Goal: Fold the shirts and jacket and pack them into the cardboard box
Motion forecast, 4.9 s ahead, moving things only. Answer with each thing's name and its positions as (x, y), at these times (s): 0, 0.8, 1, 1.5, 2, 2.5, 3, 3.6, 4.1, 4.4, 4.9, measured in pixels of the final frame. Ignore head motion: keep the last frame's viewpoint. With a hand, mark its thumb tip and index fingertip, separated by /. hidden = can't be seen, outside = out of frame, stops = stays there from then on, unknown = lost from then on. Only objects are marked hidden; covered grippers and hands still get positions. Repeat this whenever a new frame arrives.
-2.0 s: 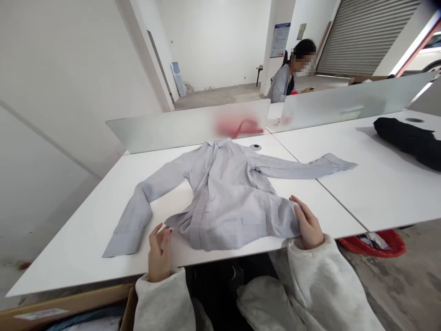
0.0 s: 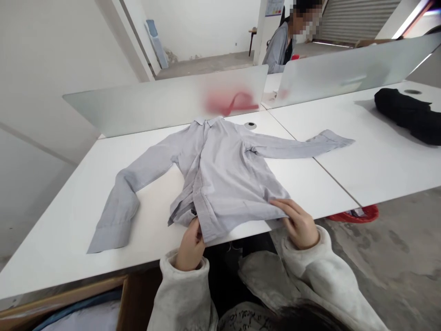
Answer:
light grey button-up shirt: (222, 173) (218, 172) (219, 173) (222, 180) (221, 184) (222, 183) (222, 177) stops
right hand: (284, 213)/(268, 202) (293, 206)/(276, 193) (340, 196)/(336, 177) (314, 225)/(291, 201) (327, 224)/(308, 208) (244, 243)/(230, 223) (249, 241)/(231, 220) (280, 210)/(271, 204) (281, 219)/(270, 204) (256, 250)/(237, 226) (260, 250)/(239, 226)

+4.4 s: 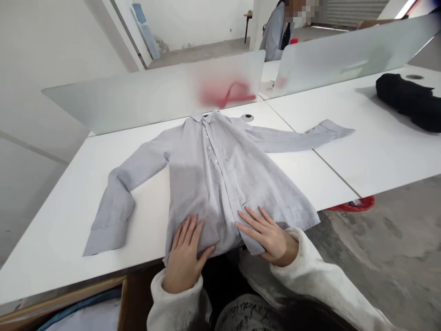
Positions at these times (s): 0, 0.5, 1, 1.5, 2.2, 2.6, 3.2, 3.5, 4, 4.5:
left hand: (210, 241)/(203, 222) (171, 244)/(169, 245) (155, 242)/(151, 243) (234, 249)/(232, 225) (227, 241)/(233, 235) (230, 240)/(235, 230) (226, 247)/(234, 234) (224, 251)/(233, 237) (219, 257)/(225, 253) (218, 305)/(237, 285)
right hand: (255, 244)/(236, 222) (259, 244)/(237, 221) (268, 227)/(255, 204) (265, 222)/(252, 202) (275, 224)/(260, 205) (268, 229)/(252, 210) (270, 227)/(254, 208) (271, 226)/(256, 208) (252, 249)/(235, 229) (279, 219)/(264, 205)

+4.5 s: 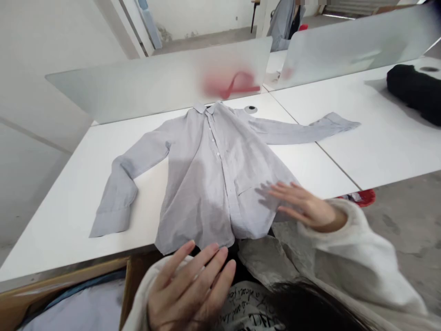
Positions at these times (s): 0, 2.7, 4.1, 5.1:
light grey button-up shirt: (221, 165) (228, 158) (221, 165) (220, 167)
left hand: (218, 278)/(236, 262) (238, 118)/(227, 115) unknown

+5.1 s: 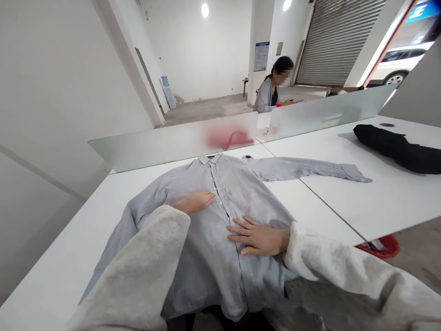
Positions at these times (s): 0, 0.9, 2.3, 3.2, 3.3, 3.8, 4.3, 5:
light grey button-up shirt: (224, 216) (225, 210) (221, 206) (223, 207) (223, 207) (227, 210) stops
left hand: (214, 200)/(214, 198) (219, 184)/(218, 189) (219, 187)/(217, 179) (215, 184)/(216, 182) (216, 184)/(215, 181) (219, 185)/(215, 178) (229, 199)/(229, 189) (232, 283)/(233, 247)
right hand: (243, 258)/(229, 241) (247, 266)/(248, 270) (214, 166)/(210, 164) (214, 160)/(213, 158) (213, 160)/(213, 156) (206, 168)/(209, 161) (206, 168)/(209, 161) (210, 165)/(208, 162)

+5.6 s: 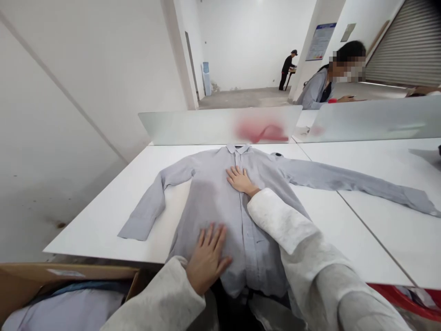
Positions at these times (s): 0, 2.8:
light grey button-up shirt: (241, 202) (249, 195)
left hand: (231, 258)/(230, 229) (86, 216)/(87, 222)
right hand: (227, 178)/(226, 170) (203, 188)/(203, 178)

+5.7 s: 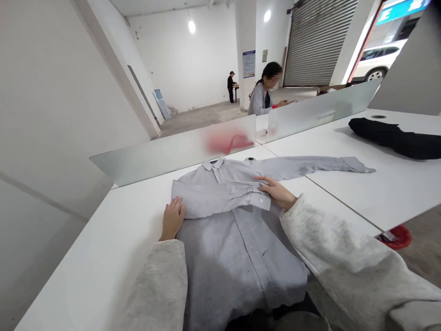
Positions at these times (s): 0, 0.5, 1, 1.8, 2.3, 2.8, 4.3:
light grey button-up shirt: (233, 216) (230, 214) (235, 216) (236, 219) (235, 218) (235, 219) (234, 226)
left hand: (182, 205)/(183, 199) (207, 216)/(208, 207) (183, 210)/(184, 212) (203, 215)/(202, 202) (204, 215)/(203, 203) (204, 215)/(202, 203) (200, 210)/(198, 212)
right hand: (257, 189)/(253, 179) (251, 173)/(247, 162) (264, 204)/(260, 193) unknown

